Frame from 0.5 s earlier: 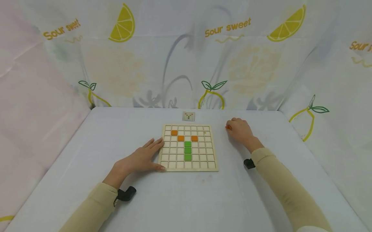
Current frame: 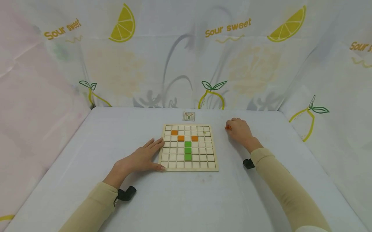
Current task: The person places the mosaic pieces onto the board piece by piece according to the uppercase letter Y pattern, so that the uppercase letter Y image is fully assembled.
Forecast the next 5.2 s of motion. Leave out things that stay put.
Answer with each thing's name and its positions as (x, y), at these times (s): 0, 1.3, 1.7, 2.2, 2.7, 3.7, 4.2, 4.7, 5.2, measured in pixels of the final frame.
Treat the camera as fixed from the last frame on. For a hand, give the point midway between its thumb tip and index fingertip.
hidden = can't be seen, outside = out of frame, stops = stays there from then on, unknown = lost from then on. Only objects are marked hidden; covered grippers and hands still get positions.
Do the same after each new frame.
orange square mosaic tile: (228, 128) (222, 130) (219, 129) (215, 129) (211, 131) (206, 133) (204, 134) (202, 133) (201, 133)
right hand: (224, 129) (219, 131) (216, 131) (212, 132) (207, 134) (203, 136) (200, 135) (198, 134) (198, 134)

